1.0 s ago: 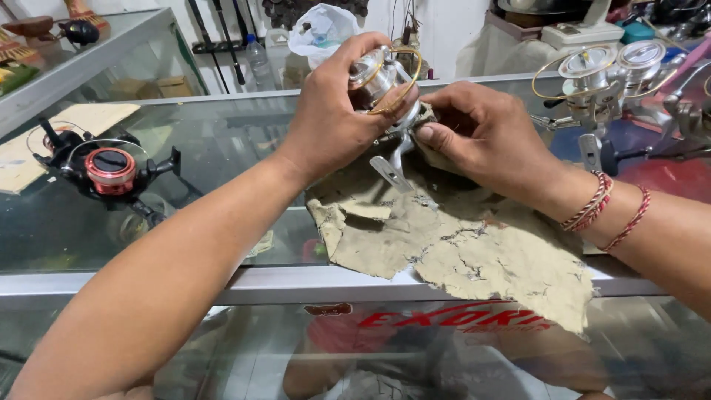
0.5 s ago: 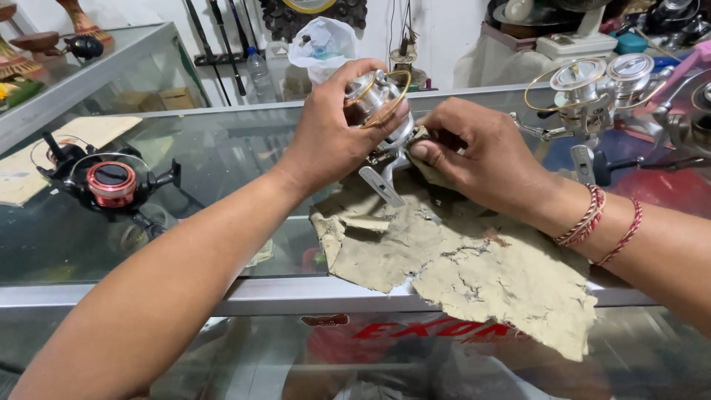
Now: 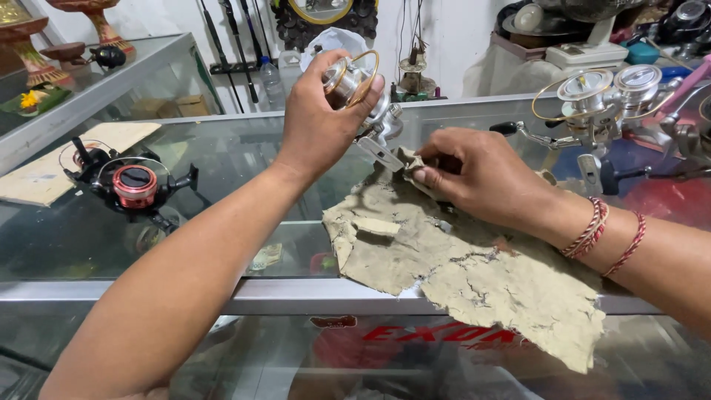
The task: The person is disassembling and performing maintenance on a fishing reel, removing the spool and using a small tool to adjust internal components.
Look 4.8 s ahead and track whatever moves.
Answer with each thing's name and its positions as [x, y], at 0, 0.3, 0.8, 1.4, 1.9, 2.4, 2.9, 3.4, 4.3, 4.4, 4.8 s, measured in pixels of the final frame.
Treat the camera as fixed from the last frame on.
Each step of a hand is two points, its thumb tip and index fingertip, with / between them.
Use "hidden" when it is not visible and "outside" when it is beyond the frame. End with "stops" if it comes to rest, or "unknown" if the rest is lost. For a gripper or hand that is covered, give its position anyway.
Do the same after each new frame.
silver spinning reel with gold bail: [367, 104] [372, 106] [373, 106] [371, 107] [379, 112] [399, 121] [469, 48] [490, 30] [444, 95] [453, 69] [449, 72]
tattered beige cloth: [464, 256] [465, 255] [464, 263] [462, 264] [469, 262] [469, 262] [473, 252] [469, 259] [466, 260] [454, 247] [391, 183]
left hand: [381, 83]/[355, 61] [389, 87]/[364, 63] [387, 91]/[363, 65] [391, 91]/[362, 68] [401, 102]/[368, 70] [429, 129]/[393, 63] [445, 166]/[438, 146] [431, 206]/[432, 186] [423, 184]/[419, 172] [415, 172]/[397, 165] [322, 141]/[327, 131]
right hand: [416, 173]/[423, 169] [409, 195]/[409, 179] [404, 215]/[395, 200] [414, 179]/[432, 174] [408, 196]/[388, 157] [412, 205]/[397, 205] [446, 131]/[439, 136] [462, 115]/[450, 114] [433, 160]/[428, 162] [443, 152]/[436, 152] [437, 155]/[428, 154]

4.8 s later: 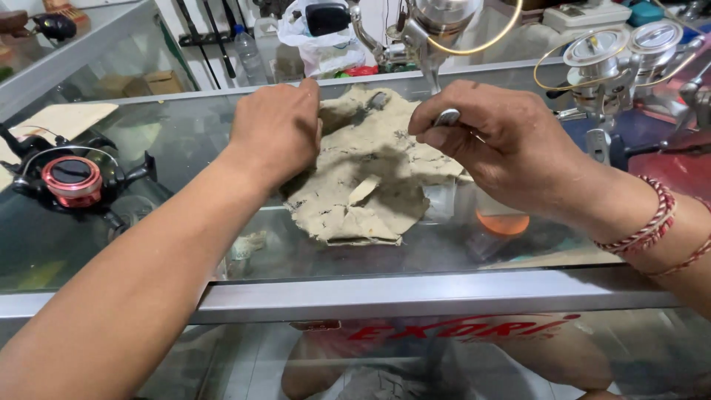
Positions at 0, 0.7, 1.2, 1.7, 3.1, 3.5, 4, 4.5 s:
silver spinning reel with gold bail: [439, 29] [380, 94] [388, 75] [409, 75] [410, 122] [408, 121] [406, 119] [412, 122]
tattered beige cloth: [372, 167] [449, 195] stops
left hand: [296, 117]/[302, 105] outside/[314, 26] [343, 90]/[372, 61] [402, 129]/[400, 35] [407, 149]/[427, 104] [411, 148]/[425, 103] [404, 146]/[422, 103] [401, 153]/[418, 97]
right hand: [425, 132]/[415, 132] [414, 181]/[400, 183] [414, 187]/[395, 183] [404, 182]/[386, 184] [470, 98]/[444, 104] [457, 94]/[466, 95] [461, 96]/[446, 99] [476, 81]/[455, 70]

